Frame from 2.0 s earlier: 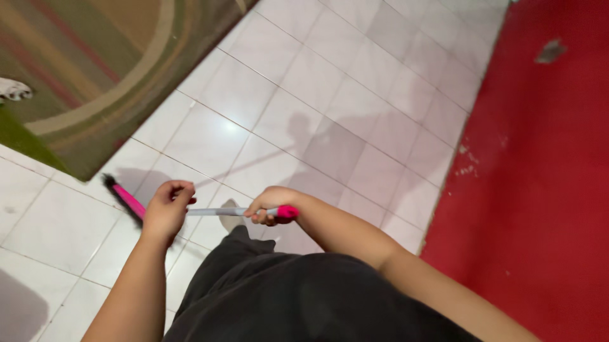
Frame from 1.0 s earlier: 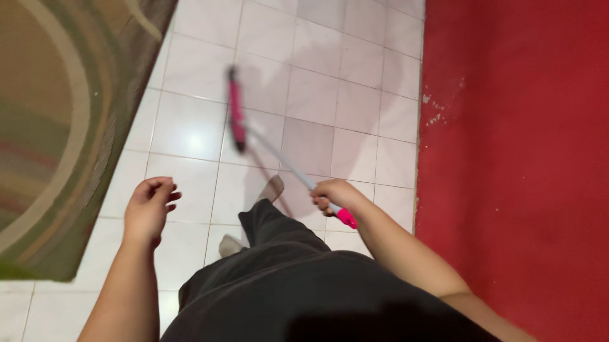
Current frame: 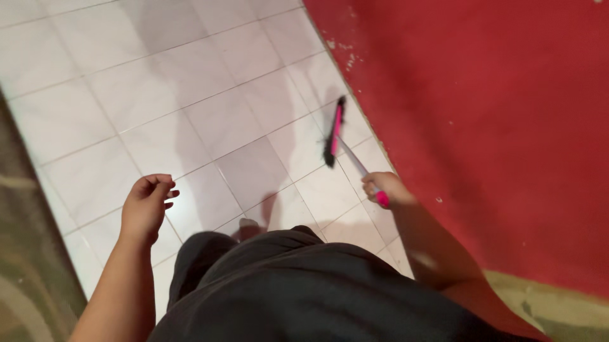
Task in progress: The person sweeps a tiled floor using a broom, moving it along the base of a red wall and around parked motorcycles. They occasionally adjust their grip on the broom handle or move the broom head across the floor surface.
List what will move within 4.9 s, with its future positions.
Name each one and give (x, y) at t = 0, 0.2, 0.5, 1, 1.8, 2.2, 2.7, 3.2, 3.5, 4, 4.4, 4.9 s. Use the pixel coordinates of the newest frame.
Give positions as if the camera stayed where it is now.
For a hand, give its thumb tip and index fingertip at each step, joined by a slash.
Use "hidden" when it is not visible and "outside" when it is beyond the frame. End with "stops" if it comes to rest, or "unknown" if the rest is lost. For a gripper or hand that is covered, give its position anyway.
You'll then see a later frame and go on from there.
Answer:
pink broom with grey handle: (349, 154) (319, 140) (227, 124) (267, 88) (270, 27) outside (368, 93) (385, 75) (349, 6) (380, 65) (401, 67) (369, 38)
left hand: (167, 181)/(169, 180) (184, 155)/(185, 154) (183, 115)/(185, 115) (124, 36)/(128, 38) outside outside outside outside outside outside outside (408, 29)/(404, 33)
right hand: (365, 179)/(366, 182) (344, 177)/(345, 180) (283, 152)/(283, 156) (304, 122)/(303, 128) (289, 73)/(287, 77) (278, 25)/(280, 27) (379, 133)/(377, 131) (367, 94)/(362, 98) (343, 40)/(342, 42) (368, 86)/(365, 85) (367, 73)/(364, 72) (362, 77)/(362, 75)

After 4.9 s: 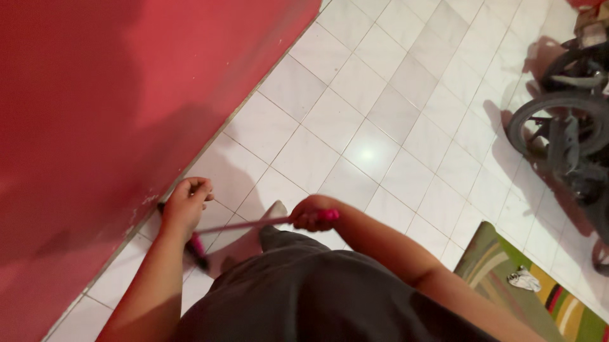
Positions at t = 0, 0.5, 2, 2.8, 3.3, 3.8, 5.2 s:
pink broom with grey handle: (238, 226) (319, 103) (286, 109) (363, 142) (371, 264) (379, 238) (385, 301)
left hand: (208, 185)/(207, 186) (217, 161)/(216, 163) (295, 163)/(304, 147) (342, 208)/(346, 197) (330, 298)/(331, 296) (348, 287)/(345, 281) outside
right hand: (295, 214)/(301, 217) (328, 141)/(328, 142) (334, 167)/(325, 169) (376, 181)/(351, 179) (358, 279)/(363, 299) (369, 317)/outside outside

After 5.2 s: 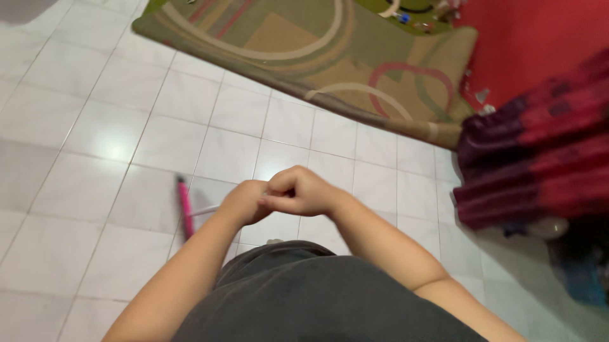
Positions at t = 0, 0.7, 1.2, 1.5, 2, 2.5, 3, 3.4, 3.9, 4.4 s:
pink broom with grey handle: (207, 211) (191, 223) (217, 237) (324, 240) (303, 231) (354, 247) (453, 249) (354, 188) (349, 141) (376, 120)
left hand: (278, 201)/(273, 202) (231, 244)/(233, 239) (292, 234)/(292, 234) (362, 268)/(361, 258) (314, 263)/(309, 256) (400, 269)/(396, 261) (431, 272)/(435, 263) (366, 216)/(360, 214) (396, 158)/(396, 145) (392, 144)/(389, 141)
right hand: (264, 205)/(286, 205) (207, 261)/(225, 258) (289, 232)/(298, 243) (361, 276)/(382, 281) (310, 281)/(329, 277) (438, 266)/(452, 280) (424, 265)/(437, 270) (368, 223)/(384, 228) (417, 134)/(419, 147) (380, 135)/(398, 139)

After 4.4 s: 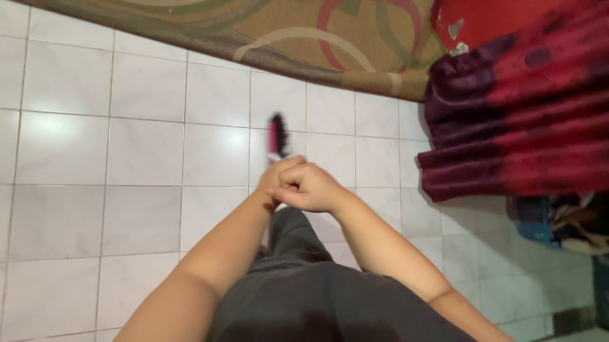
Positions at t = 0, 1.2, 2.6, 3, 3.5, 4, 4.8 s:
pink broom with grey handle: (275, 157) (293, 50) (127, 35) (285, 12) (370, 89) (378, 106) (353, 173)
left hand: (307, 179)/(304, 173) (314, 81)/(307, 83) (205, 46)/(199, 41) (251, 52)/(245, 53) (311, 83)/(303, 84) (297, 105)/(288, 107) (284, 187)/(276, 186)
right hand: (274, 193)/(301, 195) (303, 70)/(317, 67) (204, 3)/outside outside/(344, 2) (389, 87)/(379, 85) (405, 95)/(398, 101) (368, 204)/(366, 207)

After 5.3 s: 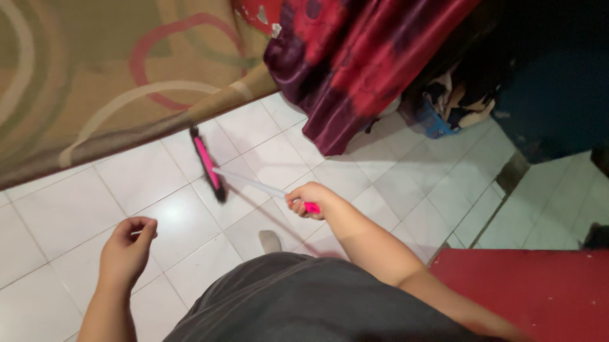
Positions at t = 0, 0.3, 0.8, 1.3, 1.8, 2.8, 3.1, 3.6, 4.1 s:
pink broom with grey handle: (245, 181) (299, 140) (293, 127) (204, 173) (254, 137) (87, 285) (95, 336) outside (34, 329)
left hand: (155, 223)/(152, 225) (198, 186)/(193, 191) (182, 233)/(178, 240) (189, 205)/(184, 212) (158, 243)/(156, 247) outside outside outside outside
right hand: (287, 195)/(291, 200) (325, 159)/(327, 162) (303, 148)/(305, 150) (267, 164)/(269, 169) (283, 170)/(289, 170) (166, 247)/(179, 243) (144, 296)/(156, 284) (13, 251)/(18, 238) (61, 254)/(65, 249)

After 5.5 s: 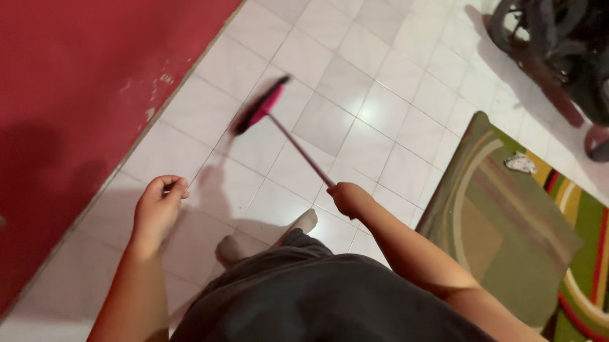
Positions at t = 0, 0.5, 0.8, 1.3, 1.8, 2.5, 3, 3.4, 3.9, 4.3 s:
pink broom with grey handle: (293, 143) (214, 230) (282, 170) (250, 172) (254, 270) (317, 237) outside outside outside outside
left hand: (183, 181)/(182, 182) (141, 209)/(143, 209) (143, 217)/(143, 216) (143, 226)/(142, 224) (174, 303)/(174, 299) outside outside outside outside outside
right hand: (335, 195)/(331, 194) (286, 223)/(290, 221) (343, 181)/(352, 181) (319, 202)/(326, 201) (327, 264)/(331, 259) (363, 254)/(378, 252) outside outside outside outside

